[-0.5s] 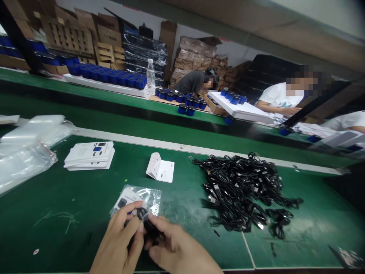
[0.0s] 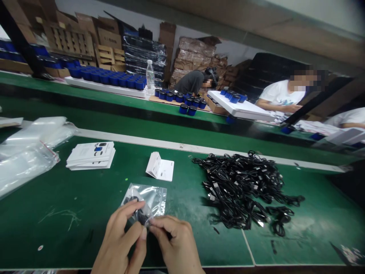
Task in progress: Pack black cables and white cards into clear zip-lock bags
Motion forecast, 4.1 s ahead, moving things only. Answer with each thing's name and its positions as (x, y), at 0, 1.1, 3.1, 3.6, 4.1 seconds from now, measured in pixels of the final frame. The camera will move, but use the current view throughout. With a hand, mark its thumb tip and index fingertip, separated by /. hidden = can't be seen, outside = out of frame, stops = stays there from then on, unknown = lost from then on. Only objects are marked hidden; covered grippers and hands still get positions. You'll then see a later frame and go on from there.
clear zip-lock bag with printed card: (136, 211) (146, 238) (133, 249) hidden hidden
coiled black cable: (140, 215) (143, 238) (134, 253) hidden hidden
small clear zip-lock bag: (149, 199) (149, 199) (149, 199) (143, 212) (132, 217)
left hand: (142, 233)/(145, 239) (138, 212)/(134, 227) unknown
right hand: (151, 227)/(141, 233) (164, 212)/(163, 223) (139, 234)/(138, 249) (157, 220)/(149, 222) (159, 225)/(163, 207)

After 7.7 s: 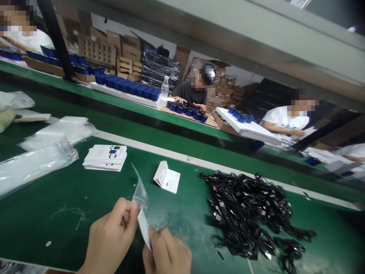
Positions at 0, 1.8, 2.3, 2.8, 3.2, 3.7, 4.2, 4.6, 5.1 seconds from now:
small clear zip-lock bag: (139, 193) (139, 215) (138, 215) (137, 216) (137, 216) (142, 214) (142, 215) (145, 218) (145, 224)
white printed card: (144, 228) (138, 214) (137, 214) (136, 214) (136, 214) (140, 212) (140, 212) (143, 214) (144, 223)
coiled black cable: hidden hidden hidden (182, 231) (164, 233) (160, 240) (157, 232) (149, 222) (144, 232)
right hand: (154, 238)/(148, 230) (149, 231)/(146, 231) (232, 197)/(233, 189) (191, 224)/(190, 219) (172, 234)/(163, 231) (162, 231)/(153, 226) (168, 245)/(158, 240) (159, 244)/(151, 239) (156, 250)/(161, 234)

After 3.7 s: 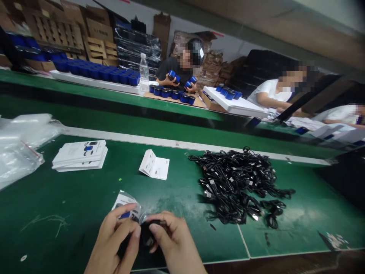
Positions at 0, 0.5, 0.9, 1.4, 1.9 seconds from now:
small clear zip-lock bag: (127, 209) (128, 209) (127, 213) (129, 218) (139, 249)
white printed card: (125, 207) (126, 207) (124, 210) (128, 218) (140, 257)
coiled black cable: (147, 231) (142, 225) (132, 217) (129, 227) (136, 254)
left hand: (134, 230)/(138, 230) (136, 230)/(139, 231) (136, 234)/(140, 240) (130, 228)/(133, 238) (137, 235)/(133, 231)
right hand: (148, 222)/(140, 218) (153, 235)/(143, 232) (145, 236)/(135, 234) (140, 243)/(145, 226) (155, 232)/(154, 221)

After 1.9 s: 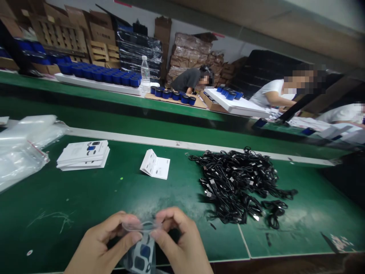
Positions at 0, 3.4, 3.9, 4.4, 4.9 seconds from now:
large red-striped pack of zip-lock bags: (19, 165) (10, 186) (30, 224) (70, 222) (86, 217)
left hand: (138, 232)/(134, 228) outside (1, 241)/outside unknown

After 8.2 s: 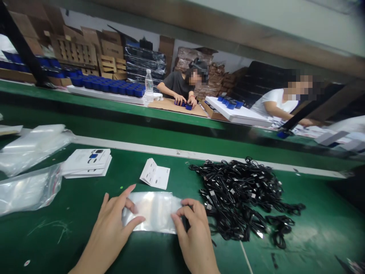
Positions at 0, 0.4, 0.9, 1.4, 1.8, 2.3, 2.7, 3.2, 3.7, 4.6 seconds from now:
small clear zip-lock bag: hidden hidden (140, 212) (127, 214) (129, 217) (132, 225) (123, 228) (110, 217) (98, 207) (94, 162)
small white card: hidden hidden hidden hidden hidden hidden hidden hidden (152, 172) (113, 224)
left hand: (140, 212)/(134, 187) (131, 203)/(136, 201) (116, 204)/(120, 203) unknown
right hand: (179, 214)/(177, 219) (170, 218)/(171, 206) (157, 212)/(154, 223) (106, 242)/(127, 247) (106, 254)/(133, 256) (136, 235)/(129, 234) (133, 229)/(131, 250) (136, 189)/(139, 199) (150, 163)/(152, 163) (89, 251)/(104, 224)

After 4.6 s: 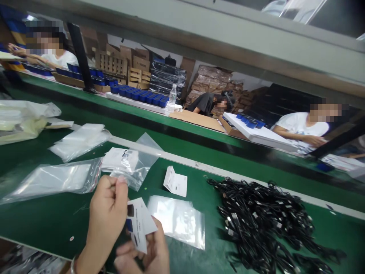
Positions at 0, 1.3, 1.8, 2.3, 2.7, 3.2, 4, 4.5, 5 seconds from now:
small clear zip-lock bag: (139, 161) (148, 224) (151, 216) (154, 208) (152, 208) (152, 210) (157, 215) (167, 250) (163, 253)
white printed card: (136, 225) (146, 225) (149, 214) (152, 205) (150, 205) (150, 206) (155, 213) (164, 251) (162, 257)
coiled black cable: hidden hidden (246, 225) (229, 217) (221, 217) (179, 229) (162, 226) (163, 252) (163, 256)
right hand: (129, 238)/(140, 217) (155, 228)/(159, 227) (237, 222)/(242, 220) (234, 208)/(230, 206) (234, 221)/(237, 219) (191, 240)/(189, 247) (166, 249)/(153, 245) (174, 240)/(172, 245) (186, 239)/(188, 245)

